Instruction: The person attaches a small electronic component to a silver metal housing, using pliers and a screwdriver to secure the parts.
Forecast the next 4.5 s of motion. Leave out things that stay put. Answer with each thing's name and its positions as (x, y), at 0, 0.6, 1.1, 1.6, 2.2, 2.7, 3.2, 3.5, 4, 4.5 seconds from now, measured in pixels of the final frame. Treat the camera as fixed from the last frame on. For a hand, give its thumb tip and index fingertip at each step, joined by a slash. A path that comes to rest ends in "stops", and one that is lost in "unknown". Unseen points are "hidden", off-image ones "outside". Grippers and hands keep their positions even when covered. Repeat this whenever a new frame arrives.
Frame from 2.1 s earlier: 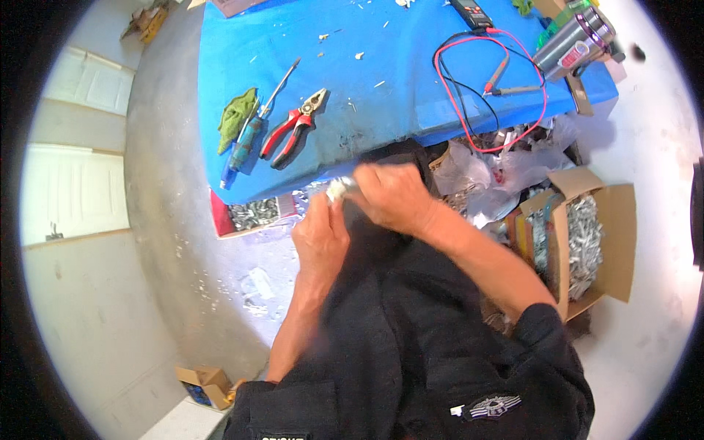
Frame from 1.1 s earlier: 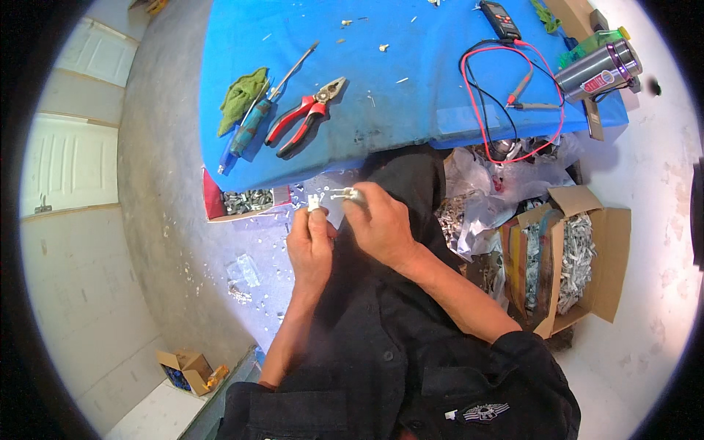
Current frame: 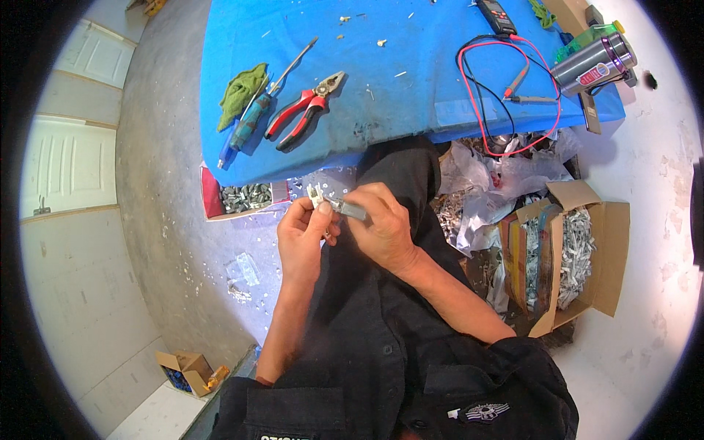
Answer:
silver metal housing with white prongs: (349, 209) (350, 214) (456, 135) (478, 133) (478, 130) (482, 150) (471, 174) (465, 178) (512, 133) (495, 128)
white plastic electronic component: (316, 197) (316, 199) (294, 208) (308, 206) (317, 203) (328, 206) (343, 197) (343, 197) (351, 205) (345, 187)
left hand: (324, 204)/(328, 207) (325, 205)/(326, 209) (302, 212)/(303, 216) (316, 208)/(315, 214) (323, 210)/(321, 216) (335, 212)/(336, 215) (346, 209)/(354, 210) (346, 211)/(355, 211) (357, 215)/(358, 213) (348, 199)/(344, 192)
right hand: (347, 212)/(348, 197) (347, 217)/(347, 201) (451, 142)/(460, 130) (473, 135)/(485, 128) (477, 129)/(489, 129) (493, 144)/(470, 150) (489, 165)/(457, 179) (484, 170)/(451, 188) (501, 135)/(521, 124) (478, 130)/(490, 119)

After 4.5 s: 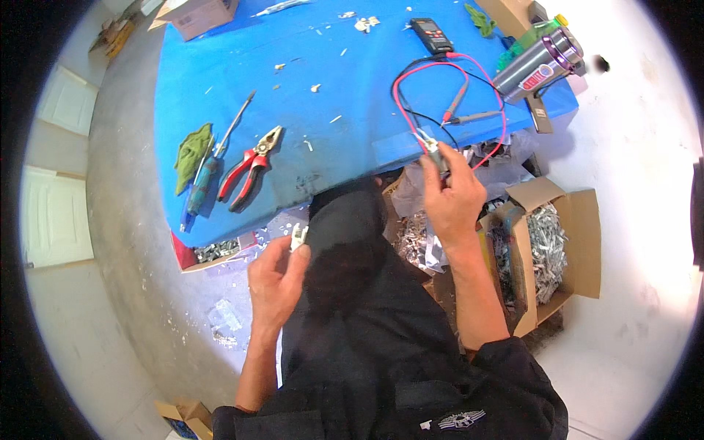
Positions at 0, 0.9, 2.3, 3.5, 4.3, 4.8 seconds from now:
silver metal housing with white prongs: (436, 156) (373, 232) (446, 166) (419, 191) (382, 235) (377, 241)
white plastic electronic component: (298, 238) (299, 161) stops
left hand: (302, 249)/(298, 242) (350, 240)/(360, 211) (313, 257)/(310, 239) (330, 270)/(327, 260) (367, 242)/(364, 235) (361, 245)/(356, 243)
right hand: (418, 162)/(429, 148) (388, 215)/(362, 243) (432, 172)/(444, 153) (419, 198)/(410, 184) (382, 245)/(369, 224) (377, 249)/(364, 233)

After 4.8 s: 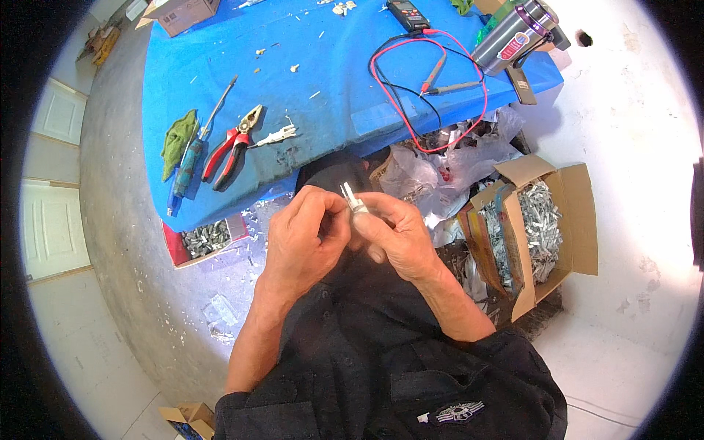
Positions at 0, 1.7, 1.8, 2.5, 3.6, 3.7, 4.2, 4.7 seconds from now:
silver metal housing with white prongs: (357, 208) (357, 199) (358, 199) (352, 203) (415, 180) (412, 184) (394, 197) (381, 219)
left hand: (342, 213)/(336, 209) (344, 207)/(339, 194) (343, 208)/(339, 195) (338, 204)/(331, 208) (359, 210)/(357, 214) (375, 223)/(377, 219) (358, 204)/(360, 198) (363, 198)/(362, 185)
right hand: (358, 216)/(345, 202) (361, 207)/(353, 190) (360, 208)/(353, 191) (355, 208)/(352, 192) (426, 188)/(409, 173) (421, 193)/(406, 174) (416, 197)/(392, 195) (398, 203)/(365, 218)

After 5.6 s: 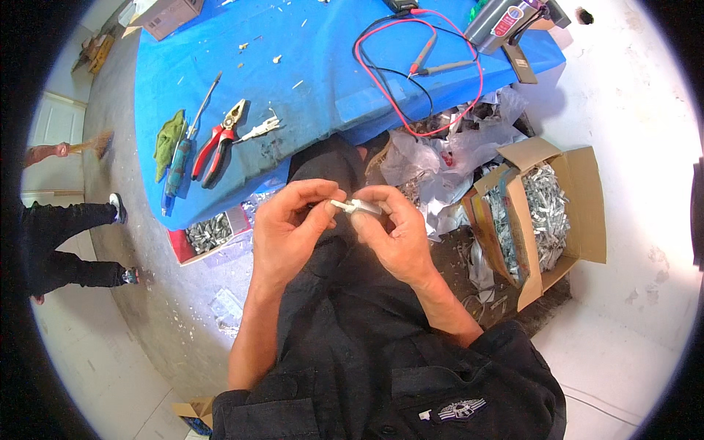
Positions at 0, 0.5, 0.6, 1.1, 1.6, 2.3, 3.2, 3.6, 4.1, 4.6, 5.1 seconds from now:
silver metal housing with white prongs: (363, 206) (359, 223) (358, 225) (361, 238) (358, 249) (324, 273) (327, 253) (320, 264) (322, 241) (317, 232) (300, 240)
left hand: (331, 203)/(332, 187) (330, 225)/(335, 213) (328, 226)/(335, 217) (344, 246)/(346, 232) (335, 252)/(338, 245) (306, 257)/(306, 267) (307, 246)/(308, 253) (301, 253)/(300, 259) (259, 263)/(256, 261) (261, 249)/(256, 249) (277, 242)/(277, 241)
right hand: (354, 218)/(356, 200) (351, 230)/(351, 216) (349, 233)/(349, 219) (352, 243)/(349, 236) (347, 260)/(364, 253) (322, 282)/(339, 267) (327, 259)/(319, 239) (322, 264)/(312, 249) (315, 251)/(310, 230) (304, 244)/(303, 223) (295, 251)/(290, 229)

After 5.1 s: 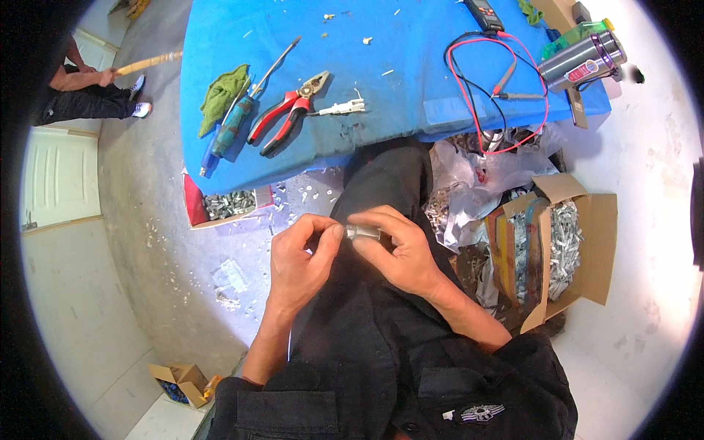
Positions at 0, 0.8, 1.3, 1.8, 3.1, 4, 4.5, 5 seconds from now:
silver metal housing with white prongs: (362, 232) (363, 245) (372, 230) (377, 208) (381, 192) (380, 195) (379, 195) (373, 205)
red and black pliers: (290, 107) (290, 107) (290, 107) (290, 107) (291, 106) (278, 215) (331, 239) (328, 234)
left hand: (336, 229)/(334, 228) (342, 241)/(335, 245) (343, 233)/(337, 232) (294, 192)/(287, 182) (284, 133)/(261, 107) (270, 252)/(303, 207) (339, 267)/(337, 235) (326, 258)/(311, 219)
right hand: (356, 243)/(354, 219) (362, 253)/(361, 234) (365, 240)/(364, 224) (384, 211)/(370, 202) (384, 198)/(375, 188) (383, 201)/(374, 192) (379, 205)/(374, 188) (369, 213)/(370, 202)

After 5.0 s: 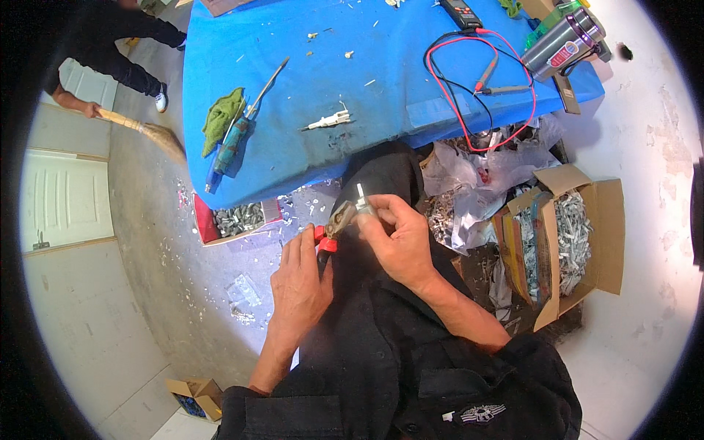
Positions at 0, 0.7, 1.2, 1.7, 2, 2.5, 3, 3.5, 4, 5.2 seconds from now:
silver metal housing with white prongs: (365, 209) (364, 213) (363, 197) (359, 208) (352, 215) (348, 219) (347, 225) (344, 233) (336, 232) (368, 163)
red and black pliers: (326, 240) (323, 242) (311, 248) (311, 249) (313, 245) (316, 246) (316, 253) (311, 256) (307, 260) (207, 146)
left hand: (326, 263)/(310, 226) (317, 266)/(306, 236) (320, 269)/(311, 248) (317, 269)/(303, 240) (321, 267)/(305, 238) (321, 267)/(307, 244) (320, 277)/(311, 252) (309, 274)/(309, 249) (306, 279)/(304, 256) (223, 158)/(205, 151)
right hand: (362, 217)/(363, 206) (359, 219)/(362, 204) (360, 209)/(363, 189) (363, 217)/(347, 196) (356, 225)/(343, 201) (351, 232)/(342, 204) (350, 236)/(341, 200) (348, 245)/(334, 220) (343, 244)/(348, 232) (373, 167)/(361, 177)

